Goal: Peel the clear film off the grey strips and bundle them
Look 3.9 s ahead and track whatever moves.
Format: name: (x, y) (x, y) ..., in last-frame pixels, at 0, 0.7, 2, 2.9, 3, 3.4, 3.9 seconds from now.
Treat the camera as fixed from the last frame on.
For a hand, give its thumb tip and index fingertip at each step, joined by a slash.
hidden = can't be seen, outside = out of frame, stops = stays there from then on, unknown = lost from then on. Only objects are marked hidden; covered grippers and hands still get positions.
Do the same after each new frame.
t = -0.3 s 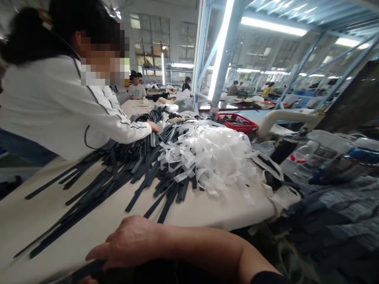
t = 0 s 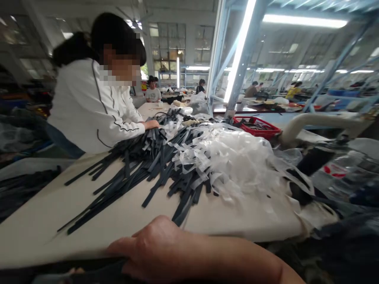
grey strip: (110, 267) (112, 269) (135, 276) outside outside (160, 254) (178, 258)
clear plastic film sleeve: hidden (83, 273) (113, 271) outside outside (147, 271) outside
right hand: (117, 268)/(102, 251) (124, 276)/(113, 263) (131, 278)/outside outside outside (166, 216)/(152, 225) (184, 227)/(169, 235)

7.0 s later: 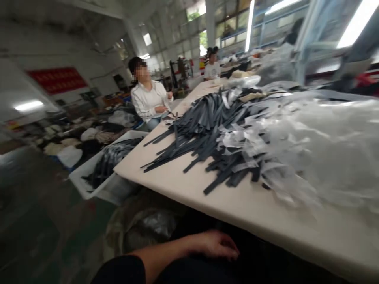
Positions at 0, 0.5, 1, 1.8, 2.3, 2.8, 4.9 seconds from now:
grey strip: (200, 158) (200, 158) (200, 158) (200, 158) (200, 158) (200, 158) (189, 164)
clear plastic film sleeve: hidden hidden hidden (245, 158) (219, 183) (212, 181) hidden
left hand: (237, 254)/(239, 255) (223, 241)/(226, 237) (204, 198)/(208, 197) (244, 161)/(249, 164) (214, 201)/(226, 207) unknown

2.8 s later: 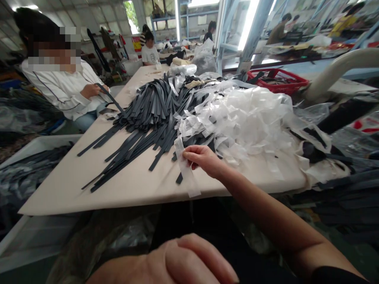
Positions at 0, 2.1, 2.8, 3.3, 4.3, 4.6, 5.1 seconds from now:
grey strip: (162, 151) (156, 159) (149, 192) (133, 188) (136, 224) (144, 219) (151, 217)
clear plastic film sleeve: (187, 168) hidden (106, 210) (72, 223) (62, 237) (99, 232) (129, 218)
right hand: (181, 155)/(182, 158) (147, 162)/(148, 163) (134, 198)/(144, 200) (137, 185)/(141, 186) (161, 217)/(168, 220) (152, 219)/(158, 221) (158, 220)/(164, 222)

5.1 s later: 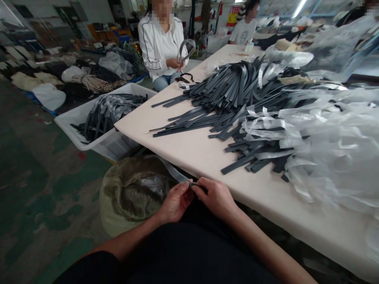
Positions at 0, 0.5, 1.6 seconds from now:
grey strip: (191, 184) (196, 183) (196, 201)
clear plastic film sleeve: (175, 172) (182, 178) (187, 184)
right hand: (197, 190)/(199, 195) (201, 190)/(195, 178) (195, 200)/(187, 197)

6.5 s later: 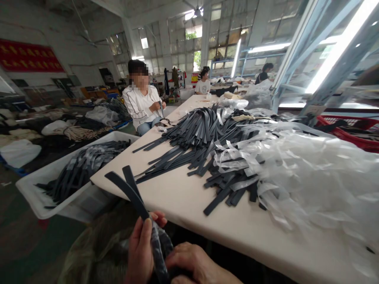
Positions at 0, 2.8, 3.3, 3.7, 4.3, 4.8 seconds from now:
clear plastic film sleeve: hidden hidden hidden (246, 148) (218, 229) (199, 211)
right hand: outside/(162, 273) outside (263, 156)/(265, 147) (252, 142)/(249, 145) (204, 203)/(199, 207) (197, 175)/(193, 177)

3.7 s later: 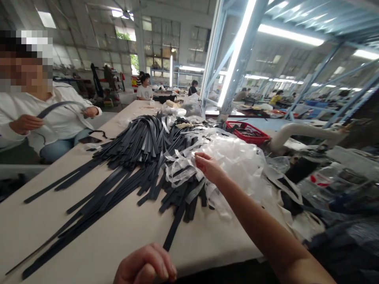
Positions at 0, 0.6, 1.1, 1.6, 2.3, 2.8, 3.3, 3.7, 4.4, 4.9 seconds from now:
clear plastic film sleeve: (192, 160) (183, 274) (158, 261) (147, 226) (146, 227) (53, 256) outside outside outside outside
grey strip: (176, 222) (176, 222) (176, 222) (176, 222) (176, 222) (176, 222) (176, 215) (147, 247) (142, 258) (128, 273)
right hand: (196, 154)/(195, 156) (162, 245)/(157, 256) (149, 209)/(144, 214) (153, 186)/(153, 184) (155, 180)/(155, 179) (159, 184)/(149, 180) (178, 218)/(169, 222) (132, 260)/(127, 263) outside (126, 279)/(109, 270)

